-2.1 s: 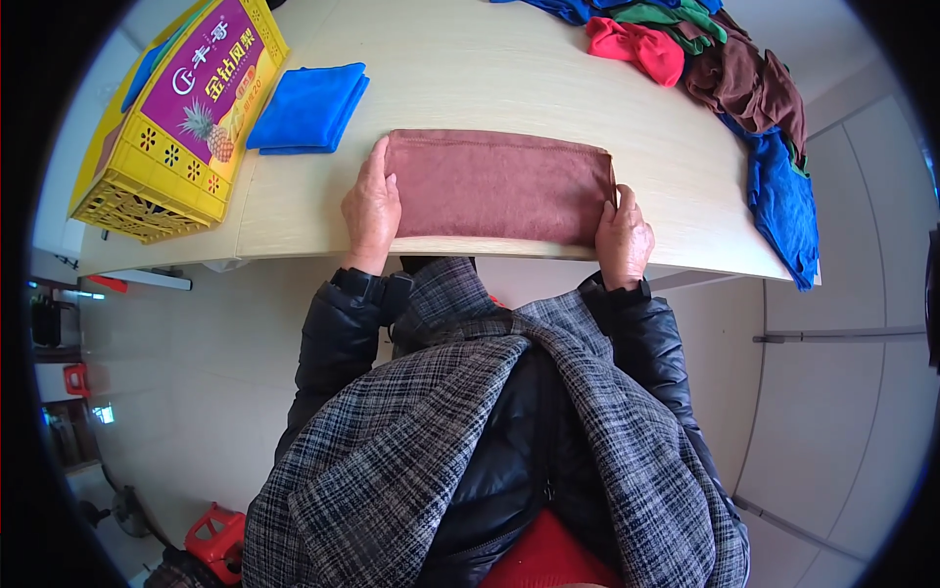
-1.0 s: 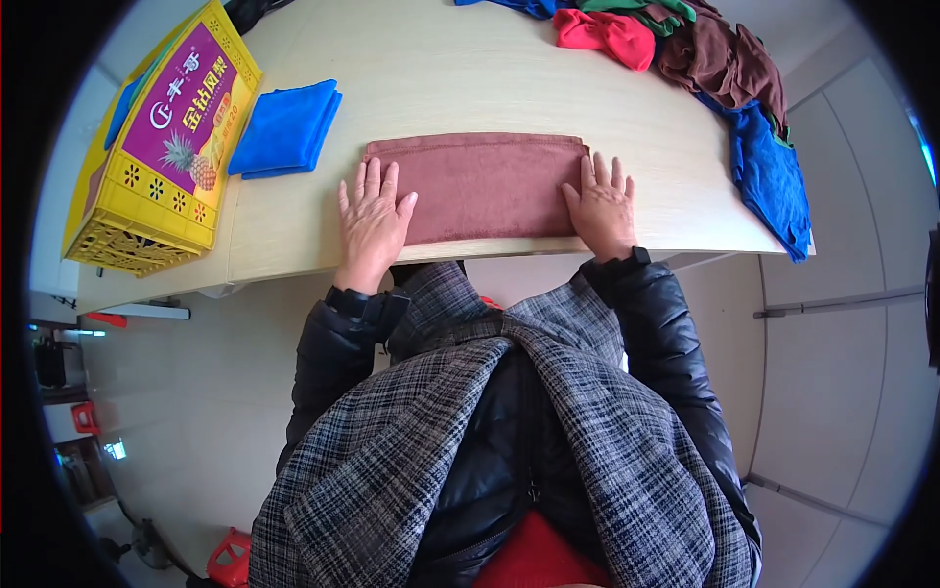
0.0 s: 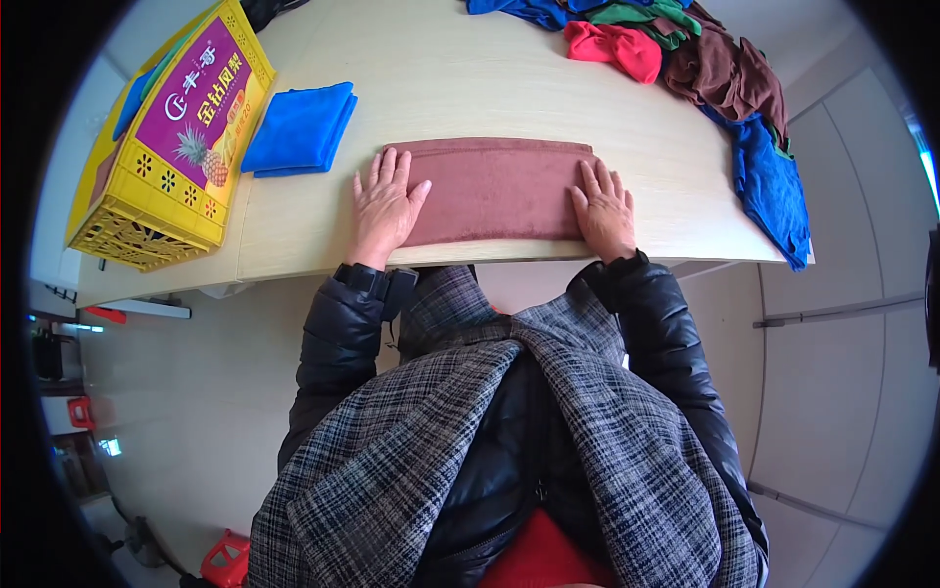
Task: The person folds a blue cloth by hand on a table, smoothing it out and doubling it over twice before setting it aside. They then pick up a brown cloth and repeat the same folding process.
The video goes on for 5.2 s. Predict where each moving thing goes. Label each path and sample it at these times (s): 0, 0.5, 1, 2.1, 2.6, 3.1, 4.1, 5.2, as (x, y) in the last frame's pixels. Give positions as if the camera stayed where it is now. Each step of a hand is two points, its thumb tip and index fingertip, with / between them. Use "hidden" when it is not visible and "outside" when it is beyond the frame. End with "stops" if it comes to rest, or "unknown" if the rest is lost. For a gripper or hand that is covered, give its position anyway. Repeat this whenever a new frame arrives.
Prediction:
brown cloth: (491, 190) (491, 190) (490, 189) (500, 189) (496, 188) (492, 191) (513, 176) (515, 182)
left hand: (424, 184)/(404, 154) (487, 194)/(480, 157) (438, 183)/(418, 149) (476, 196)/(468, 157) (428, 204)/(415, 167) (397, 195)/(371, 190) (526, 141)/(522, 138) (505, 205)/(499, 168)
right hand: (570, 191)/(586, 161) (481, 194)/(477, 156) (553, 179)/(564, 143) (535, 196)/(547, 158) (575, 209)/(586, 178) (520, 215)/(543, 169) (453, 270)/(463, 218) (489, 288)/(481, 239)

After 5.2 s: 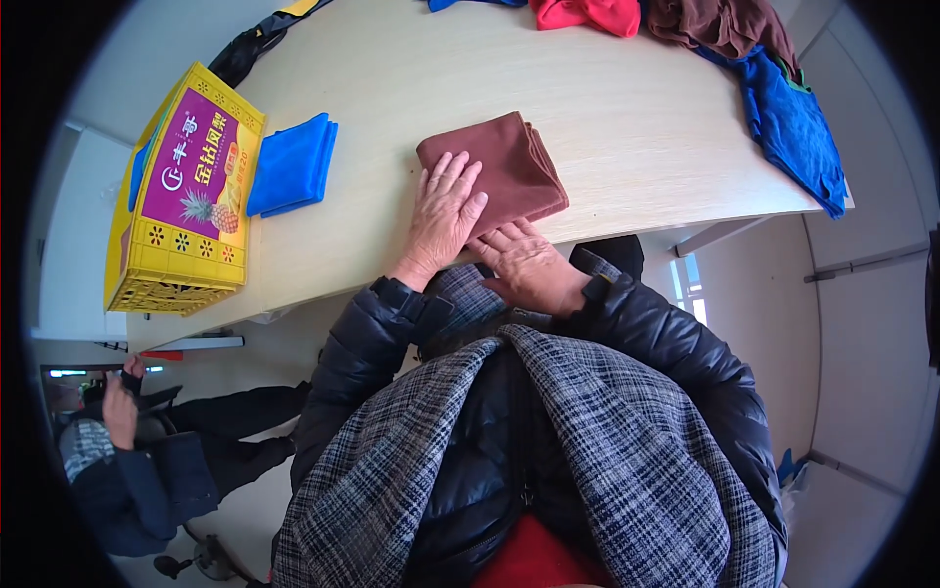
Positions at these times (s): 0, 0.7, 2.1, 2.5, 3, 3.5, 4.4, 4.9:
brown cloth: (493, 173) (501, 171) (478, 146) (474, 147) (472, 151) (467, 145) (476, 141) (479, 142)
left hand: (486, 199)/(477, 163) (504, 204)/(485, 161) (484, 149)/(470, 122) (479, 165)/(463, 133) (469, 181)/(457, 147) (465, 193)/(457, 165) (460, 183)/(459, 157) (451, 189)/(455, 159)
right hand: (487, 285)/(469, 238) (530, 150)/(535, 126) (481, 154)/(483, 122) (489, 144)/(493, 113) (482, 141)/(485, 112) (495, 180)/(485, 141) (516, 160)/(503, 134) (553, 166)/(550, 138)

